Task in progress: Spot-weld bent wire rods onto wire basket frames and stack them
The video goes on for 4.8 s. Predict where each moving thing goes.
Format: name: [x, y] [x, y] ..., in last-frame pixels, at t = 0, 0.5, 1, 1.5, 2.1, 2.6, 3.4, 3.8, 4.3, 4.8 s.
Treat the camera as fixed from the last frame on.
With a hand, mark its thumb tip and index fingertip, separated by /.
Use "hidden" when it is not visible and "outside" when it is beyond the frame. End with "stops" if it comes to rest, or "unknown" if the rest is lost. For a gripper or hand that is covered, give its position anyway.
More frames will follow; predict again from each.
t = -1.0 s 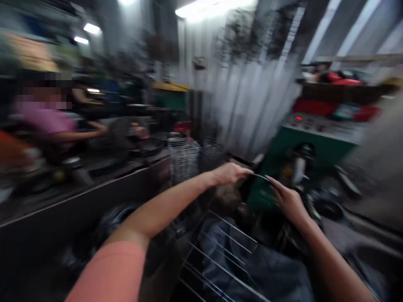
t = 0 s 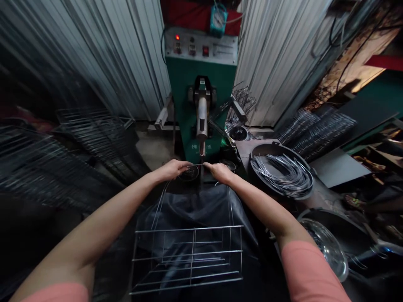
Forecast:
wire basket frame with arched handle: [189, 250] [196, 230] [195, 225] [196, 223] [196, 222] [197, 218] [195, 215] [195, 213] [192, 222] [183, 230]
left hand: [188, 168]/[193, 166] [192, 160]/[196, 162] [191, 158]/[195, 159] [191, 157]/[195, 158] [191, 156]/[193, 158] [191, 156]/[194, 158] [191, 156]/[194, 158] [191, 156]/[194, 158] [192, 160]/[194, 160] [154, 227]/[157, 238]
right hand: [211, 169]/[203, 163] [214, 163]/[207, 157] [212, 160]/[206, 155] [209, 158]/[205, 156] [209, 157]/[206, 157] [209, 157]/[206, 159] [207, 156]/[210, 160] [213, 156]/[214, 162] [213, 161]/[214, 167] [219, 166]/[220, 173]

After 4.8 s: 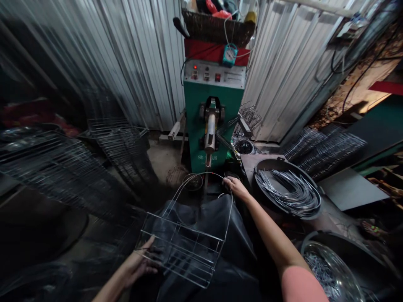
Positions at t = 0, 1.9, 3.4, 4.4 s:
wire basket frame with arched handle: [184, 239] [184, 211] [190, 189] [190, 185]
left hand: [157, 233]/[158, 245] [177, 215]/[167, 214] [186, 191]/[179, 193] [187, 184]/[180, 188]
right hand: [223, 178]/[223, 185] [314, 248]/[320, 260] [211, 169]/[210, 174] [211, 166]/[211, 172]

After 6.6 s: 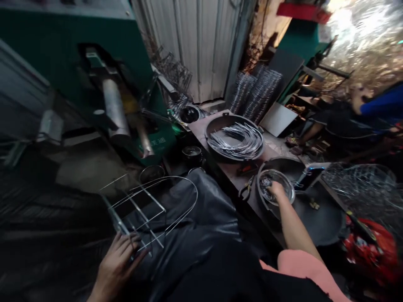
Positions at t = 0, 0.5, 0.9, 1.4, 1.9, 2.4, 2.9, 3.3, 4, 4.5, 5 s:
wire basket frame with arched handle: [142, 214] [119, 203] [144, 209] [145, 210] [145, 212] [149, 217] [148, 207] [148, 198] [149, 196] [143, 195] [142, 195]
left hand: [141, 253]/[140, 247] [101, 222]/[92, 231] [126, 221]/[124, 220] [129, 223]/[129, 229] [129, 222]/[132, 227] [146, 193]/[134, 186] [147, 172]/[141, 174] [147, 165]/[141, 167] [147, 162]/[141, 165] [141, 161]/[136, 164] [140, 161]/[136, 163]

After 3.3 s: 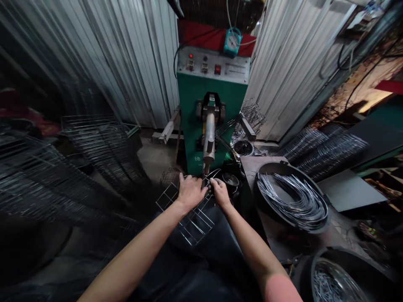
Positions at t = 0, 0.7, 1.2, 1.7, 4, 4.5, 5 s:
wire basket frame with arched handle: [188, 212] [190, 212] [186, 207] [185, 207] outside stops
wire basket frame: hidden hidden hidden hidden [78, 252] [92, 238] [93, 222]
left hand: [207, 187]/[201, 185] [207, 183]/[201, 183] [204, 181]/[198, 180] [203, 180]/[198, 180] [56, 294]/[60, 295] [114, 246]/[109, 248] [75, 222]/[65, 228]
right hand: [210, 178]/[210, 184] [211, 202]/[207, 207] [204, 209]/[203, 217] [202, 209]/[203, 217] unknown

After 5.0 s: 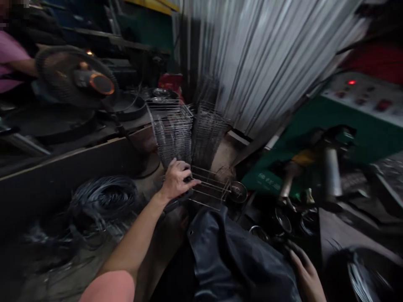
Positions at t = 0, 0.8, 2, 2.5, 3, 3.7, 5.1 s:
wire basket frame: [205, 188] [291, 249] [297, 265] [295, 261] [292, 258] [291, 259] [273, 217]
bent wire rod: hidden hidden hidden hidden hidden outside [312, 234]
left hand: [198, 181]/[189, 180] [284, 250]/[273, 228] [310, 270]/[284, 240] [303, 264]/[279, 238] [297, 257]/[277, 239] [300, 262]/[276, 240] [282, 211]/[274, 200]
right hand: [288, 248]/[286, 240] [310, 288]/[292, 268] outside outside outside outside [333, 248]/[325, 243]

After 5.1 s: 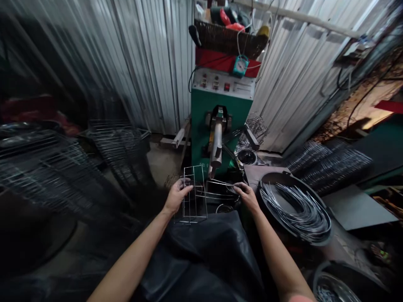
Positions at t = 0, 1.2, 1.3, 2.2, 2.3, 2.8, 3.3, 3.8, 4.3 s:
wire basket frame: [192, 194] [199, 193] [199, 193] [200, 191] [200, 192] [200, 192] [200, 192] [204, 190] [204, 187]
left hand: [194, 186]/[191, 181] [200, 186]/[197, 181] [201, 185]/[198, 180] [202, 181]/[200, 177] stops
right hand: [234, 187]/[233, 187] [233, 187]/[232, 187] [232, 186]/[230, 187] [232, 183]/[230, 184] [232, 183]/[230, 183] [232, 183]/[230, 183] [248, 192]/[244, 188] [225, 185]/[223, 184] [224, 182]/[222, 183]

